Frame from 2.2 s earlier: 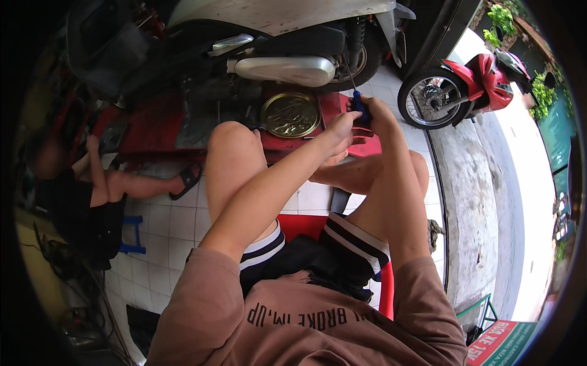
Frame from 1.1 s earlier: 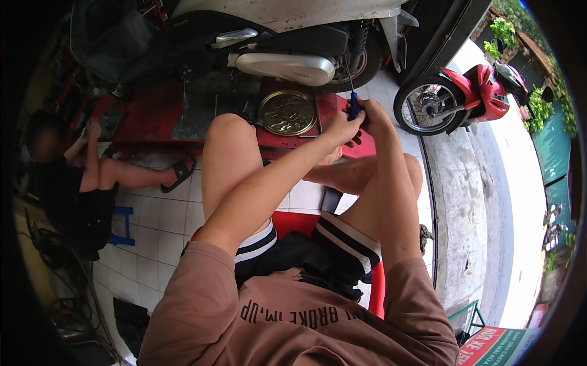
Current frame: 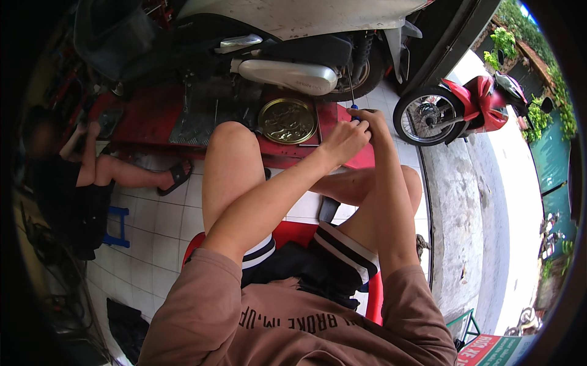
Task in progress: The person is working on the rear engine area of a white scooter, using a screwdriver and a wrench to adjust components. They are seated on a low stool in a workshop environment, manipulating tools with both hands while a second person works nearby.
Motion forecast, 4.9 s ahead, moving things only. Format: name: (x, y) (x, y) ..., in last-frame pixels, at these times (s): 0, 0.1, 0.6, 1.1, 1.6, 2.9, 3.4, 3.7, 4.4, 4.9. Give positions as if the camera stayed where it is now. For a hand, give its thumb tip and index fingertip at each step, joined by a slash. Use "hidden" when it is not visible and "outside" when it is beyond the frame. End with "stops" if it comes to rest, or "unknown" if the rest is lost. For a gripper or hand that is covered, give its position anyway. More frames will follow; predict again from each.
left hand: (359, 137)/(361, 134) (362, 137)/(365, 132) (365, 129)/(358, 135) (358, 130)/(357, 124) (365, 124)/(359, 133) (360, 115)/(361, 126) (366, 118)/(351, 120) (367, 124)/(354, 131) (367, 129)/(358, 140) (356, 137)/(345, 135)
right hand: (353, 110)/(353, 115) (357, 110)/(357, 115) (357, 104)/(349, 110) (355, 104)/(355, 114) (361, 104)/(353, 111) (363, 102)/(355, 108) (356, 100)/(355, 111) (360, 99)/(354, 107) (357, 104)/(353, 112) (342, 110)/(349, 119)

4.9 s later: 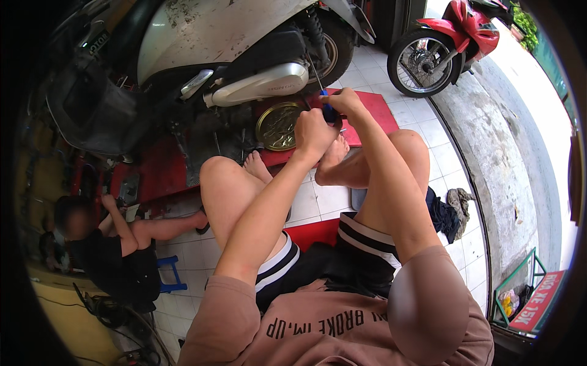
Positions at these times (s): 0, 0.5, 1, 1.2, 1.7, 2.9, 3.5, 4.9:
blue-handled screwdriver: (324, 93) (329, 89) (323, 92) (323, 93) (325, 93) (354, 107) (362, 116) (354, 87)
left hand: (338, 120)/(327, 123) (340, 108)/(343, 120) (337, 109)/(337, 120) (339, 119)/(326, 121) (343, 110)/(339, 120) (303, 161)/(299, 160) (304, 134)/(302, 131) (299, 74)/(300, 69)
right hand: (317, 99)/(330, 104) (325, 93)/(334, 98) (322, 91)/(321, 100) (319, 98)/(335, 101) (324, 86)/(323, 93) (369, 109)/(377, 110) (371, 116)/(380, 116) (370, 94)/(370, 94)

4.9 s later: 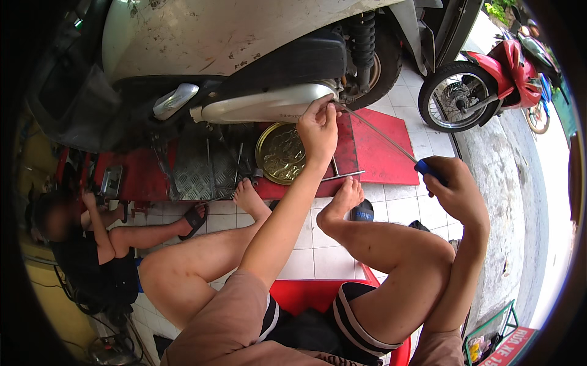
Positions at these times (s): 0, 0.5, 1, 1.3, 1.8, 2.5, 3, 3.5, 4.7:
blue-handled screwdriver: (408, 156) (406, 129) (412, 123) (408, 125) (375, 115) (356, 123) (354, 131) (349, 125) (367, 130)
left hand: (331, 103)/(334, 96) (365, 56)/(349, 34) (369, 58)/(348, 35) (365, 59)/(345, 35) (370, 91)/(360, 112) (364, 164)/(347, 179) (376, 196)/(353, 174) (356, 194)/(371, 174) (369, 188)/(371, 170)
right hand: (428, 178)/(424, 172) (416, 163)/(417, 147) (419, 152)/(421, 139) (415, 151)/(413, 141) (388, 123)/(372, 127) (365, 120)/(342, 132) (362, 117)/(340, 124) (353, 126)/(338, 132) (371, 109)/(352, 115)

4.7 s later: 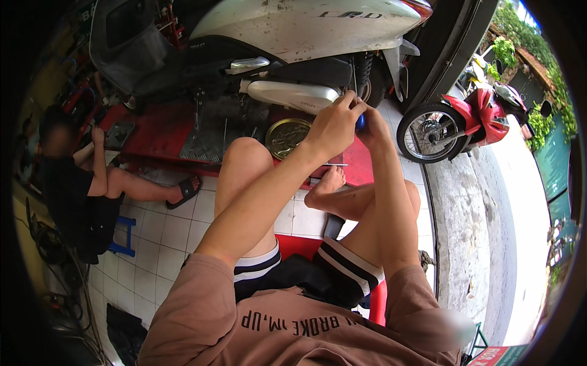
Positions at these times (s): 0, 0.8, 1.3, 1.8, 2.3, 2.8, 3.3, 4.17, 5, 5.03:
blue-handled screwdriver: (358, 101) (355, 94) (358, 92) (361, 91) (351, 90) (361, 93) (356, 92) hidden (294, 275) (294, 275)
left hand: (358, 119)/(359, 111) (359, 120)/(350, 110) (362, 116)/(362, 102) (360, 113)/(369, 102) (361, 105)/(349, 116) (353, 104)/(349, 102) (353, 97)/(361, 114) (306, 161)/(300, 158) (273, 254)/(270, 257) (272, 255)/(270, 258)
right hand: (360, 97)/(350, 98) (361, 94)/(351, 99) (366, 92)/(353, 91) (366, 91)/(357, 92) (359, 92)/(346, 94) (368, 89)/(357, 92) (365, 90)/(351, 94) (321, 138)/(321, 140) (310, 163)/(313, 164) (310, 161)/(313, 163)

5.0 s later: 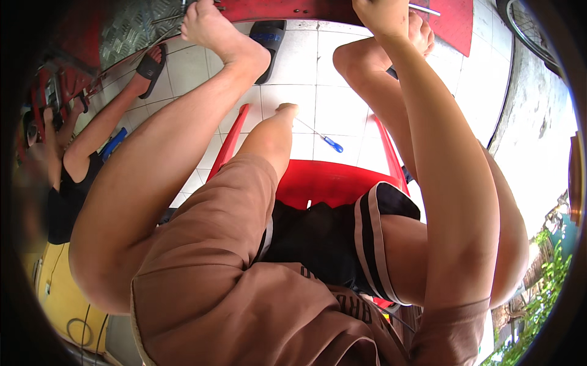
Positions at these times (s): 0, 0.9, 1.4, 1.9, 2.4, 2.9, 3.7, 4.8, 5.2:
blue-handled screwdriver: (322, 137) (324, 55) (547, 64) hidden hidden hidden hidden hidden hidden
left hand: (292, 110)/(289, 112) (328, 46)/(329, 44) unknown
right hand: outside (369, 38)/(392, 24) outside/(433, 46) unknown

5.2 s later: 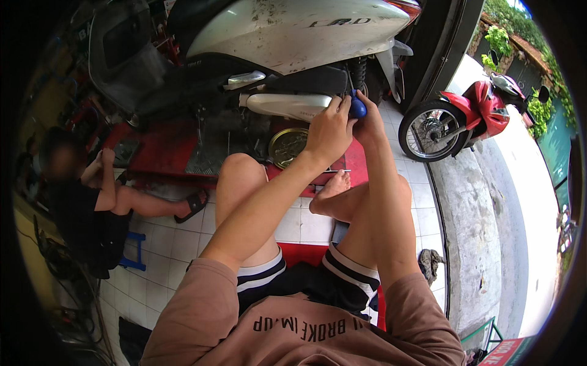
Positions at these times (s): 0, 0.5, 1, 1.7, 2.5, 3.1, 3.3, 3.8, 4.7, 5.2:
blue-handled screwdriver: (354, 97) (360, 97) (359, 97) (360, 107) (351, 100) (356, 98) (359, 95) (354, 101) (358, 94) (347, 110)
left hand: (356, 119)/(351, 103) (360, 115)/(358, 101) (363, 118)/(350, 106) (360, 124)/(365, 113) (364, 118)/(344, 112) (361, 119)/(349, 105) (375, 114)/(360, 125) (362, 120)/(351, 124) (363, 118)/(363, 103) (341, 29)/(346, 14)
right hand: (361, 90)/(352, 97) (363, 92)/(353, 100) (364, 93)/(353, 98) (358, 96)/(353, 100) (359, 94)/(347, 103) (363, 92)/(357, 95) (370, 91)/(362, 97) (357, 94)/(353, 101) (366, 93)/(359, 97) (350, 102)/(345, 108)

